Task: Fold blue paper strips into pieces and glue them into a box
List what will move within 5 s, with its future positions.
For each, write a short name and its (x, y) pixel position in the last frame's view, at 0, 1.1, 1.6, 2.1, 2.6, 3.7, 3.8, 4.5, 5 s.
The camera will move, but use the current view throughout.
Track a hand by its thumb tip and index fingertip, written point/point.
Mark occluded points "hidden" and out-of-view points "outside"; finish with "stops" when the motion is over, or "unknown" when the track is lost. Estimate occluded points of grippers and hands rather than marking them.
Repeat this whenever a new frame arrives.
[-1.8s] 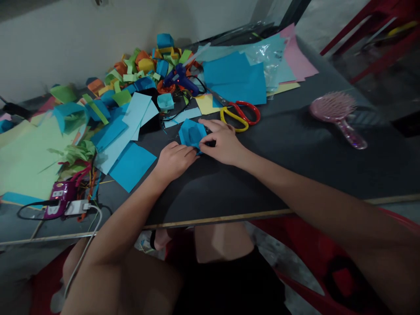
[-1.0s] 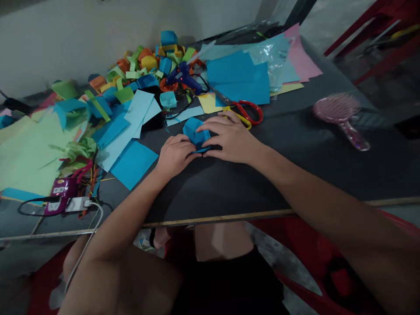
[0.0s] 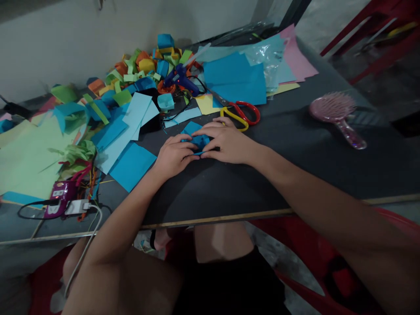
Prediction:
left hand: (198, 157)/(194, 159) (198, 155)/(193, 154) (197, 152)/(191, 154) (194, 154)/(189, 154) (195, 156)/(189, 154) (198, 158)/(193, 157) (198, 156)/(193, 155) (196, 158)/(194, 156) (192, 150)/(190, 150)

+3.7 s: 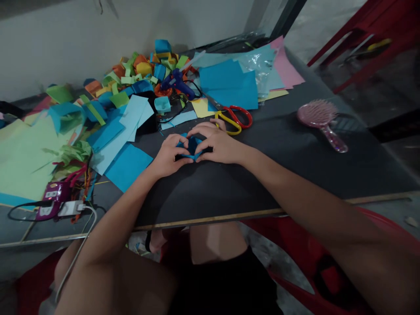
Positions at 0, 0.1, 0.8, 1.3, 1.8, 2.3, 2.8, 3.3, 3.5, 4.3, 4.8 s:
folded blue paper box: (191, 147) (192, 144) (192, 143) (189, 140) (184, 136) (185, 128) (183, 136) (189, 175) (190, 175) (191, 157) (194, 163)
left hand: (194, 160)/(189, 159) (194, 158)/(189, 157) (191, 159)/(190, 158) (188, 152)/(186, 152) (189, 152)/(186, 152) (183, 143)/(172, 123) (176, 140)/(175, 145) (184, 166)/(188, 161) (186, 166)/(186, 161) (179, 152)/(185, 152) (192, 168)/(190, 161)
right hand: (194, 159)/(195, 159) (194, 159)/(196, 158) (193, 160)/(195, 160) (192, 153)/(192, 155) (191, 153)/(191, 155) (193, 151)/(193, 152) (203, 132)/(203, 104) (193, 161)/(177, 148) (191, 165)/(176, 161) (202, 150)/(184, 148) (196, 161)/(195, 160)

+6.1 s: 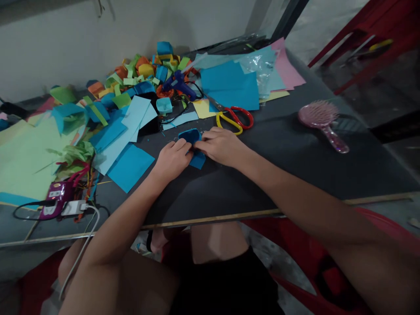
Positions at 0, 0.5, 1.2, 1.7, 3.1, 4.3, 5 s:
left hand: (192, 151)/(187, 156) (190, 150)/(187, 155) (191, 158)/(190, 156) (191, 166)/(191, 154) (192, 156)/(195, 155) (190, 158)/(192, 156) (178, 149)/(181, 149)
right hand: (200, 146)/(198, 149) (201, 145)/(203, 152) (207, 157)/(205, 159) (213, 155)/(199, 153) (211, 147)/(205, 146) (211, 158)/(205, 154) (205, 157)/(205, 156)

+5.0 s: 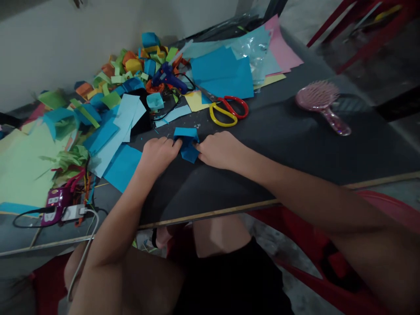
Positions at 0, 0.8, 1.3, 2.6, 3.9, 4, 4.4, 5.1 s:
left hand: (171, 146)/(175, 146) (173, 150)/(173, 156) (173, 153)/(175, 154) (181, 151)/(177, 156) (175, 162)/(181, 150) (175, 163)/(184, 150) (175, 159)/(185, 149) (176, 160)/(183, 146)
right hand: (200, 152)/(200, 151) (200, 153)/(196, 149) (200, 153)/(195, 150) (199, 153)/(194, 149) (204, 151)/(203, 154) (205, 150)/(203, 153) (204, 148)/(199, 151) (208, 147)/(197, 148)

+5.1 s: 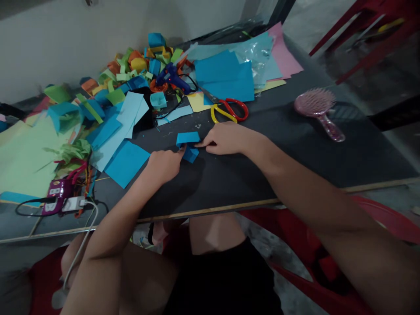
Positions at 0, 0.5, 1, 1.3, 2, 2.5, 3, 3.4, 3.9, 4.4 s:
folded blue paper box: (188, 145) (189, 146) (190, 146) (190, 145) (189, 144) (188, 144) (190, 144) (188, 141) (188, 139) (187, 136)
left hand: (175, 157)/(183, 144) (176, 156)/(186, 143) (179, 154)/(174, 157) (179, 155)/(181, 150) (185, 156)/(183, 150) (179, 157)/(184, 147) (184, 157)/(184, 149) (186, 160)/(183, 150) (184, 151)/(177, 155) (187, 151)/(176, 154)
right hand: (208, 146)/(197, 147) (210, 146)/(197, 147) (209, 146)/(199, 148) (209, 145)/(197, 146) (202, 151)/(195, 149) (207, 148)/(194, 147) (198, 157)/(194, 147) (195, 151)/(194, 147) (199, 154)/(197, 147) (195, 143)/(200, 146)

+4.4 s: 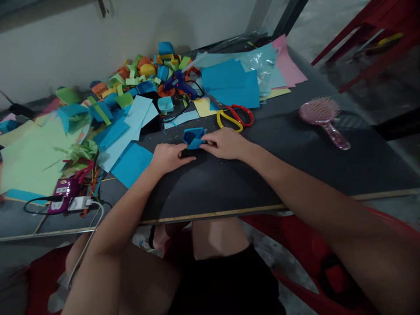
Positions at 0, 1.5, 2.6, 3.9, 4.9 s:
left hand: (193, 154)/(182, 156) (191, 148)/(177, 158) (185, 150)/(189, 145) (190, 140)/(180, 150) (192, 148)/(184, 148)
right hand: (201, 147)/(206, 150) (196, 153)/(197, 147) (201, 142)/(196, 146) (194, 152)/(193, 149) (196, 149)/(199, 150)

